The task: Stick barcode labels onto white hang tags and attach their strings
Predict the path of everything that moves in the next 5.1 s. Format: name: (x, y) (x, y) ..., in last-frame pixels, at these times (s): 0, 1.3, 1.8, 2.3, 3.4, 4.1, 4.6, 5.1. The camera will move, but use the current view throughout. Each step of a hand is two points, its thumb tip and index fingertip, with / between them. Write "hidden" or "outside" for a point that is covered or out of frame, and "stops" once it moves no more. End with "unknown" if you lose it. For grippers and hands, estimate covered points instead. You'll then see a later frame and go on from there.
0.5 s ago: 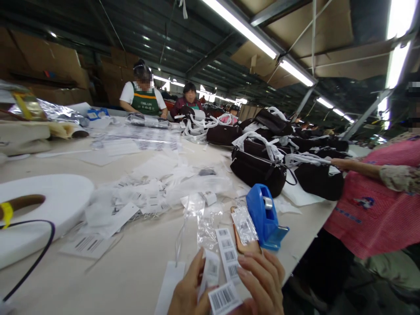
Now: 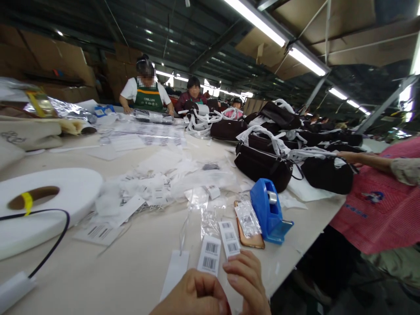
single barcode label: hidden hidden hidden hidden hidden outside (181, 291) (184, 271)
left hand: (230, 314)/outside outside outside outside outside (174, 301)/outside (160, 289)/(164, 279) (154, 288)/(164, 286)
right hand: outside/(229, 282) outside/(213, 285) unknown

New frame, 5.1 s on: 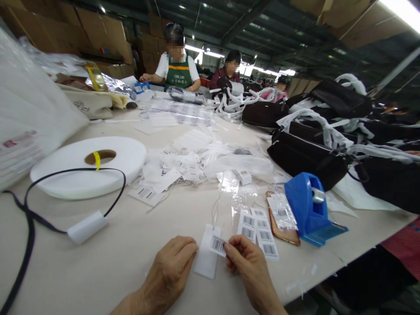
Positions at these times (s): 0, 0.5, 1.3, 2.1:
single barcode label: (219, 245) (209, 249) stops
left hand: (193, 251)/(201, 252) (194, 251)/(202, 255) (194, 255)/(206, 251) (203, 266)/(210, 257)
right hand: (223, 243)/(227, 252) (216, 244)/(219, 252) (215, 244)/(217, 251) (220, 255)/(214, 248)

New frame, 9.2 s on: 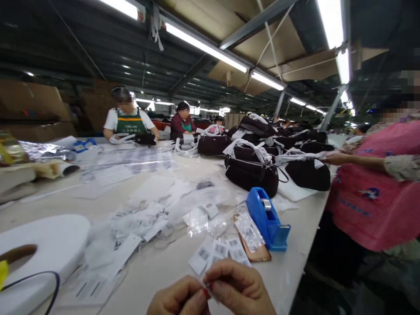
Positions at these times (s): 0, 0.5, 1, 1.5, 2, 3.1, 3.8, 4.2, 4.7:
white hang tag with string: (205, 291) (189, 298) (159, 310) (142, 309) (138, 296) (141, 290) (142, 309) (172, 302) outside
right hand: (215, 291)/(210, 281) (222, 248)/(206, 246) (206, 246)/(180, 248) (203, 231)/(179, 231) (202, 231)/(181, 231) (201, 246)/(177, 248) (197, 235)/(174, 239) (195, 240)/(167, 241) (201, 220)/(179, 221)

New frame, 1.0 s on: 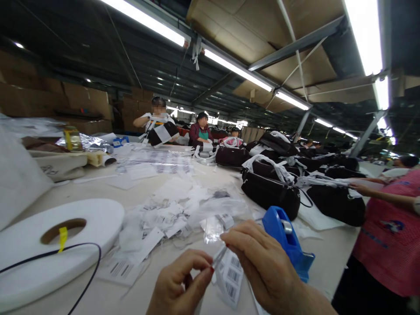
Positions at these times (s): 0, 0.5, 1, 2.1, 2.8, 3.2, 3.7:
white hang tag with string: (200, 296) (189, 290) (181, 280) (178, 276) (194, 289) (206, 294) (200, 308)
left hand: (214, 269)/(214, 280) (202, 262)/(196, 277) (196, 268)/(190, 280) (178, 257)/(180, 266) (189, 262)/(202, 253) (222, 310)/(222, 263) (215, 295)/(221, 279)
right hand: (242, 249)/(222, 245) (241, 235)/(224, 229) (239, 235)/(223, 230) (236, 249)/(218, 245) (235, 238)/(218, 236) (233, 242)/(213, 236) (237, 225)/(220, 222)

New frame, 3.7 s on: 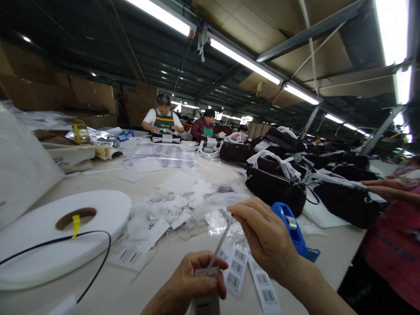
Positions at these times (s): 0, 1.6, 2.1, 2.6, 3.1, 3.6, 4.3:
white hang tag with string: (206, 294) (188, 305) outside outside outside outside outside
left hand: (220, 284)/(225, 269) outside/(181, 283) unknown
right hand: (244, 218)/(227, 214) (227, 234)/(220, 237) (204, 235)/(203, 236) (192, 239)/(193, 235) (190, 240)/(189, 234) (190, 239)/(189, 233) (198, 228)/(197, 224)

